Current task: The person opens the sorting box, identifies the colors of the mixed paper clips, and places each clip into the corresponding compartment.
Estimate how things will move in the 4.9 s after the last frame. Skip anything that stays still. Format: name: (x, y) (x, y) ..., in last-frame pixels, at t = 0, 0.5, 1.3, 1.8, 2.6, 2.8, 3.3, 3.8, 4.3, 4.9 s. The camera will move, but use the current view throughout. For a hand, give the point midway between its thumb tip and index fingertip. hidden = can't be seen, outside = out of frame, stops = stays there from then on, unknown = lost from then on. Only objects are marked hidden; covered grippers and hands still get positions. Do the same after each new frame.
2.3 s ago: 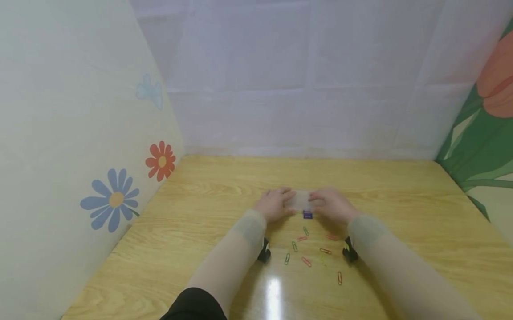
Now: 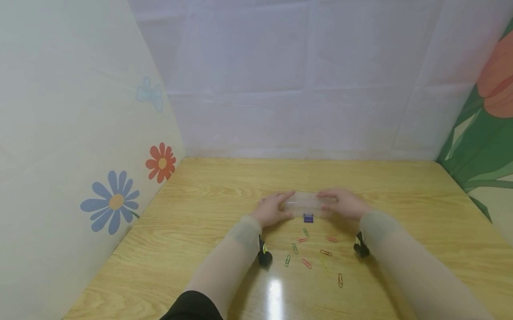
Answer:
right hand: (310, 201) (315, 188) (315, 175) (313, 179) (311, 184) (311, 191) (315, 201) (315, 201) (316, 202) (321, 236)

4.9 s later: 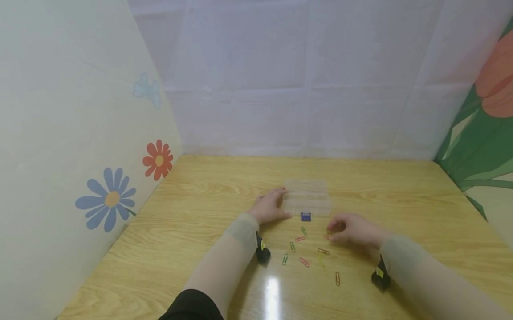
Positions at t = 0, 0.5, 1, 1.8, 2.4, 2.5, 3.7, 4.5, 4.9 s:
pink paper clip: (329, 237) (329, 238) (328, 239) (327, 213) (328, 191) (328, 191) (322, 196) stops
right hand: (319, 235) (320, 239) (321, 240) (320, 213) (321, 191) (321, 191) (315, 196) (316, 200) (314, 213)

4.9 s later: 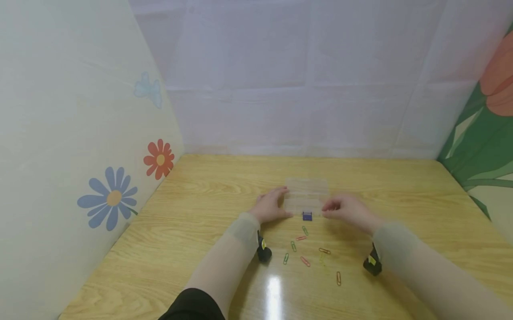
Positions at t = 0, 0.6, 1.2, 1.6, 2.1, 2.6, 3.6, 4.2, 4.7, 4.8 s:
dark red paper clip: (325, 251) (325, 251) (324, 251) (324, 243) (319, 226) (319, 204) (315, 193) (313, 195) stops
right hand: (314, 213) (317, 247) (318, 251) (316, 243) (312, 227) (312, 204) (307, 193) (305, 195) stops

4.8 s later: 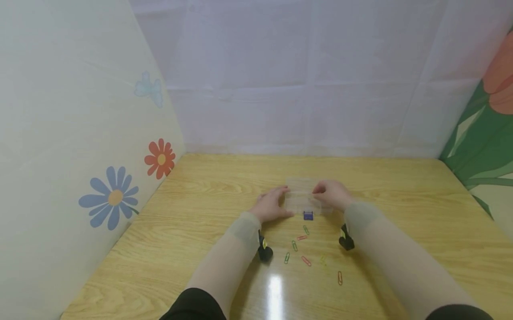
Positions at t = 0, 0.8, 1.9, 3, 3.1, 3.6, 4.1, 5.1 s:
yellow paper clip: (323, 260) (323, 260) (323, 260) (319, 247) (318, 243) (317, 212) (315, 194) (308, 193)
right hand: (305, 195) (301, 200) (314, 255) (312, 245) (310, 241) (309, 211) (307, 193) (300, 192)

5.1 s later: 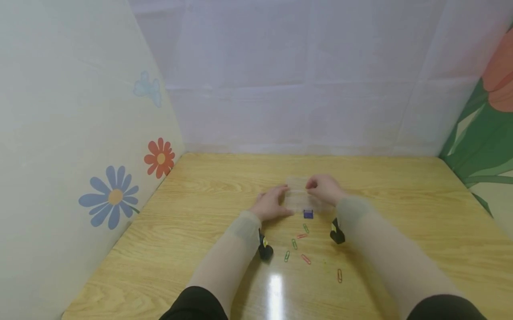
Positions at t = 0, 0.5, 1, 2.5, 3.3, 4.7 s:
right hand: (299, 191) (295, 192) (294, 193) (300, 209) (314, 255) (319, 263)

